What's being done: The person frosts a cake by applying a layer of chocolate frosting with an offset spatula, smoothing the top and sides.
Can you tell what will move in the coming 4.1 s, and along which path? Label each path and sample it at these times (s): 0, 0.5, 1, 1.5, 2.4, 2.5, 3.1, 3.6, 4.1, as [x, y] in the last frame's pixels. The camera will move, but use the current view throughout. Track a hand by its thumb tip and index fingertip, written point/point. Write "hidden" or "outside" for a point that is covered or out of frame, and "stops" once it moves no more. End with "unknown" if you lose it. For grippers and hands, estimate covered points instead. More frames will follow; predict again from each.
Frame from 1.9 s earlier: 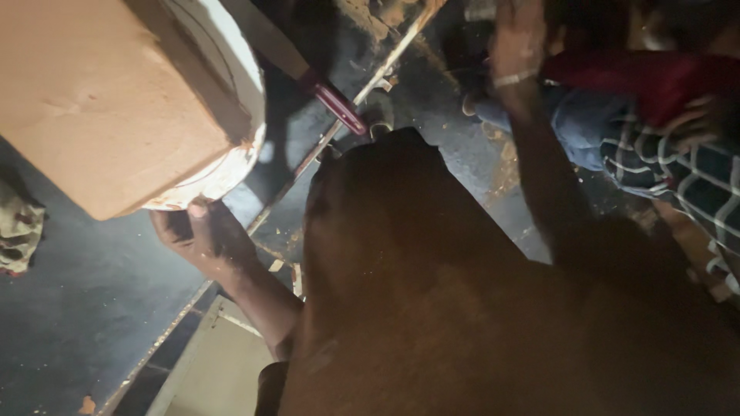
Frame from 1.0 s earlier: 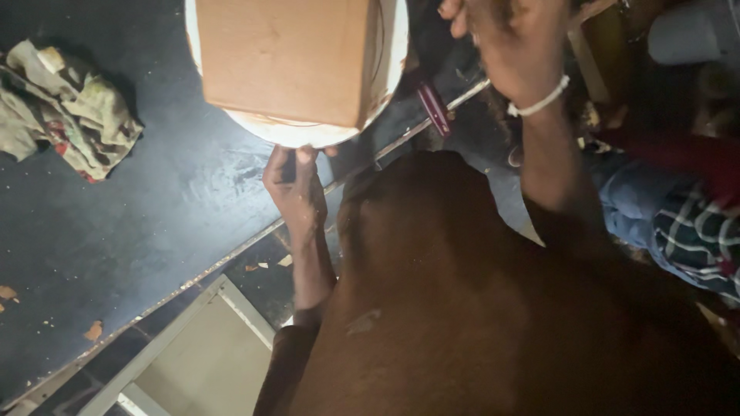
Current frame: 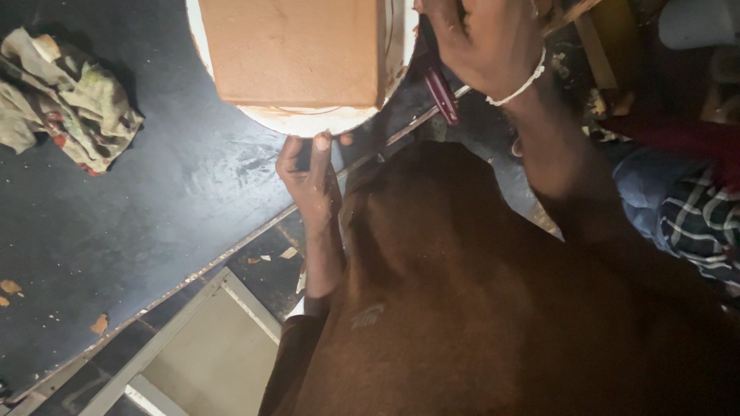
square chocolate cake on white turntable: [297, 44] [299, 46] [298, 35] [320, 8] [314, 36] [312, 35] [297, 38] [319, 35] [319, 39]
serrated metal cake scraper: [439, 19] [409, 33] [521, 106] [537, 70] [565, 6] outside [455, 2] outside [446, 12]
left hand: [324, 134]/[326, 120] [329, 136]/[329, 121] [323, 140]/[325, 127] [335, 127]/[335, 114] [357, 133]/[355, 120] [354, 132]/[353, 120] [374, 143]/[367, 121] [294, 138]/[301, 116] [337, 134]/[331, 119]
right hand: outside/[433, 11] [429, 62]/[442, 70] [551, 111]/[529, 113] [598, 47]/[615, 26] [594, 13]/[581, 7] outside [473, 26]/[462, 45] outside/[474, 25] [448, 24]/[455, 53]

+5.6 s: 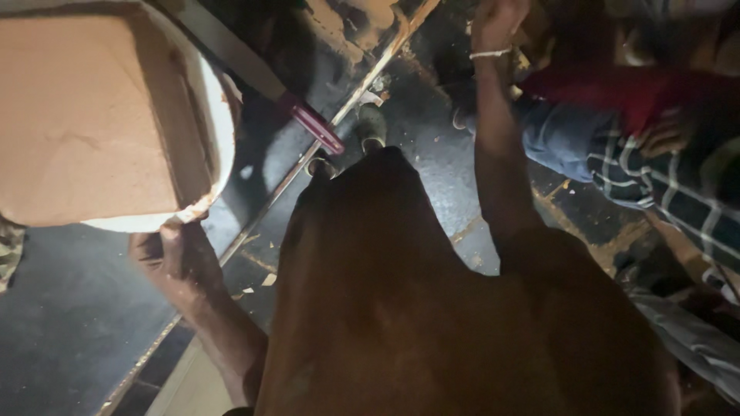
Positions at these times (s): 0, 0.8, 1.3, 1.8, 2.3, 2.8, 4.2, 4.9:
square chocolate cake on white turntable: [104, 118] [64, 151] [80, 147] [79, 156] [78, 162] [77, 163] [127, 137] [100, 147]
serrated metal cake scraper: hidden [297, 30] [169, 34] [148, 89] [157, 170] [269, 199] [429, 14] [232, 52]
left hand: [166, 230]/[166, 206] [186, 233]/[177, 208] [185, 230]/[183, 217] [191, 227]/[184, 215] [195, 226]/[184, 210] [194, 227]/[184, 206] [234, 196]/[196, 172] [183, 226]/[175, 211]
right hand: outside [328, 71]/[322, 76] [140, 32]/[166, 56] [132, 91]/[152, 103] [192, 190]/[201, 178] [306, 196]/[290, 197] [449, 37]/[449, 22] [250, 57]/[243, 56]

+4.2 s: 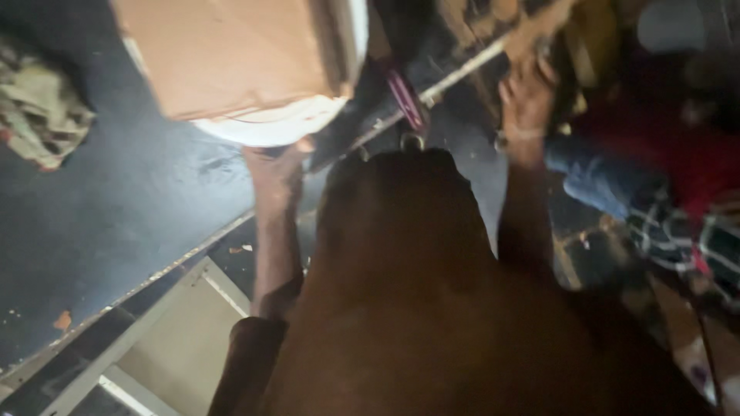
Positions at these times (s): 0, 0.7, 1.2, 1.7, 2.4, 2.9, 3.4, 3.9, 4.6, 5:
square chocolate cake on white turntable: [237, 52] [214, 51] [221, 44] [222, 54] [220, 55] [219, 40] [285, 82] [229, 70] [194, 44] [198, 42]
serrated metal cake scraper: [526, 40] outside outside [302, 28] [320, 151] [521, 51] [519, 45] [499, 104] outside outside
left hand: [308, 139]/[278, 107] [254, 150]/[251, 135] [267, 145]/[260, 131] [282, 145]/[268, 126] [305, 145]/[285, 118] [306, 149]/[291, 119] [342, 153]/[310, 114] [334, 143]/[325, 111] [198, 140]/[197, 115] [203, 137]/[202, 115]
right hand: [537, 67]/[541, 54] [412, 6]/[397, 6] outside [310, 46]/[325, 47] [348, 156]/[352, 152] [520, 77]/[529, 52] [529, 51]/[546, 29] [520, 109]/[521, 99] outside/[326, 1] outside/[311, 9]

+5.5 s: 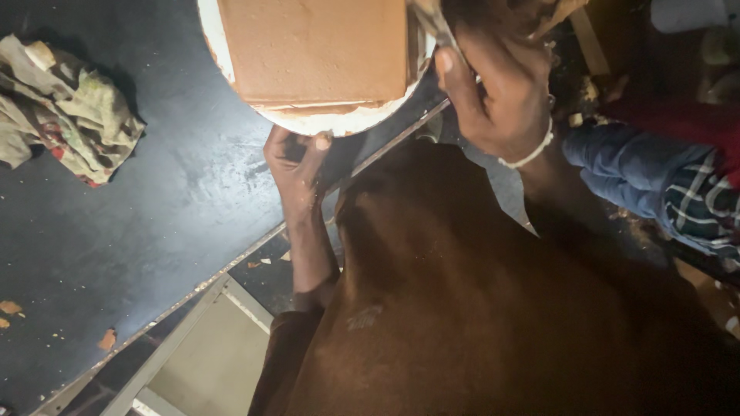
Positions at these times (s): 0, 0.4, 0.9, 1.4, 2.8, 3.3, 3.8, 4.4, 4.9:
square chocolate cake on white turntable: [314, 44] [311, 47] [306, 43] [301, 36] [316, 34] [313, 42] [309, 43] [320, 36] [330, 35]
serrated metal cake scraper: [435, 21] [439, 102] [486, 45] [550, 61] outside [437, 6] [444, 109] [498, 15] outside
left hand: [326, 134]/[313, 110] [339, 138]/[319, 115] [360, 151]/[348, 118] [357, 149]/[337, 116] [360, 145]/[348, 126] [369, 145]/[354, 117] [382, 145]/[365, 112] [345, 154]/[331, 133] [358, 154]/[349, 137]
right hand: [449, 49]/[444, 52] [459, 120]/[458, 112] [513, 82]/[494, 100] [563, 85]/[568, 53] outside [457, 39]/[451, 40] [461, 129]/[459, 119] [519, 49]/[506, 66] [518, 12]/[500, 10]

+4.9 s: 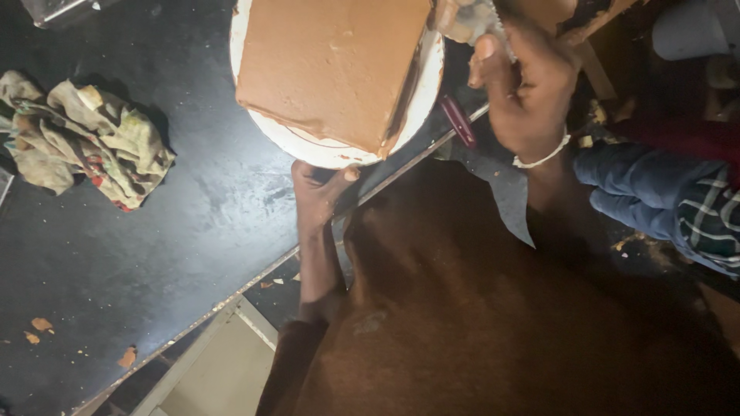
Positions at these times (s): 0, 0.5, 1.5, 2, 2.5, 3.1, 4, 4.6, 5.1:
square chocolate cake on white turntable: [332, 64] [334, 65] [335, 69] [351, 69] [346, 76] [341, 73] [326, 20] [334, 19] [317, 63]
serrated metal cake scraper: [468, 20] [432, 54] [458, 81] [438, 68] [416, 128] [434, 101] [668, 21] [626, 57] [605, 43]
left hand: [358, 169]/[349, 153] [375, 166]/[362, 141] [330, 182]/[329, 135] [363, 166]/[360, 145] [383, 170]/[378, 146] [360, 174]/[359, 138] [322, 132]/[322, 114] [336, 118]/[320, 91] [330, 136]/[318, 115]
right hand: [488, 38]/[474, 37] [444, 90]/[445, 84] [476, 114]/[469, 120] [451, 109]/[451, 98] [436, 155]/[440, 142] [466, 135]/[456, 124] [658, 26]/[683, 5] [613, 82]/[623, 58] [598, 57]/[612, 29]

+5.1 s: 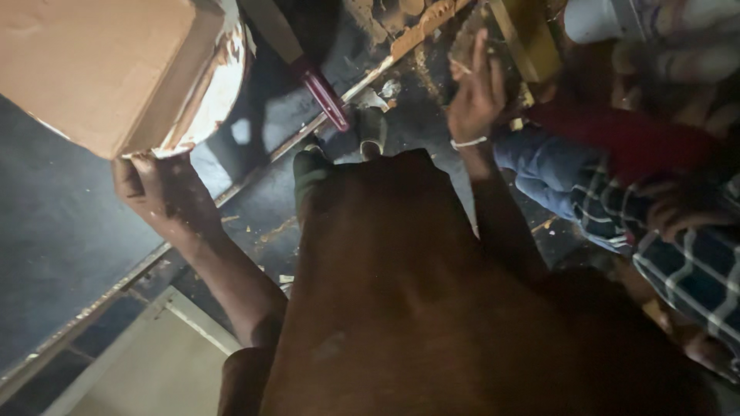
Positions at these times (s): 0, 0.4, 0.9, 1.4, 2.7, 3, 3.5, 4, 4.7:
square chocolate cake on white turntable: [110, 64] [154, 99] [106, 113] [111, 100] [98, 47] [117, 42] [127, 84] [118, 89] [117, 116]
serrated metal cake scraper: [468, 46] [462, 39] [441, 91] [256, 0] outside outside hidden hidden hidden
offset spatula with maroon handle: [295, 55] [295, 55] [295, 55] [295, 55] [378, 34] outside [393, 55] [480, 133] [482, 151]
left hand: [142, 158]/[133, 128] [147, 161]/[144, 141] [136, 173]/[131, 139] [120, 168]/[116, 145] [53, 153]/[71, 111] [73, 147]/[87, 107] [79, 156]/[93, 118] [80, 162]/[88, 122] [85, 169]/[86, 145]
right hand: [479, 55]/[487, 25] [462, 50]/[468, 23] [451, 97]/[448, 93] [294, 25]/outside [364, 97]/[364, 47] [396, 68]/[391, 21] [384, 112]/[392, 73] [472, 175]/[478, 154] [356, 54]/[335, 39]

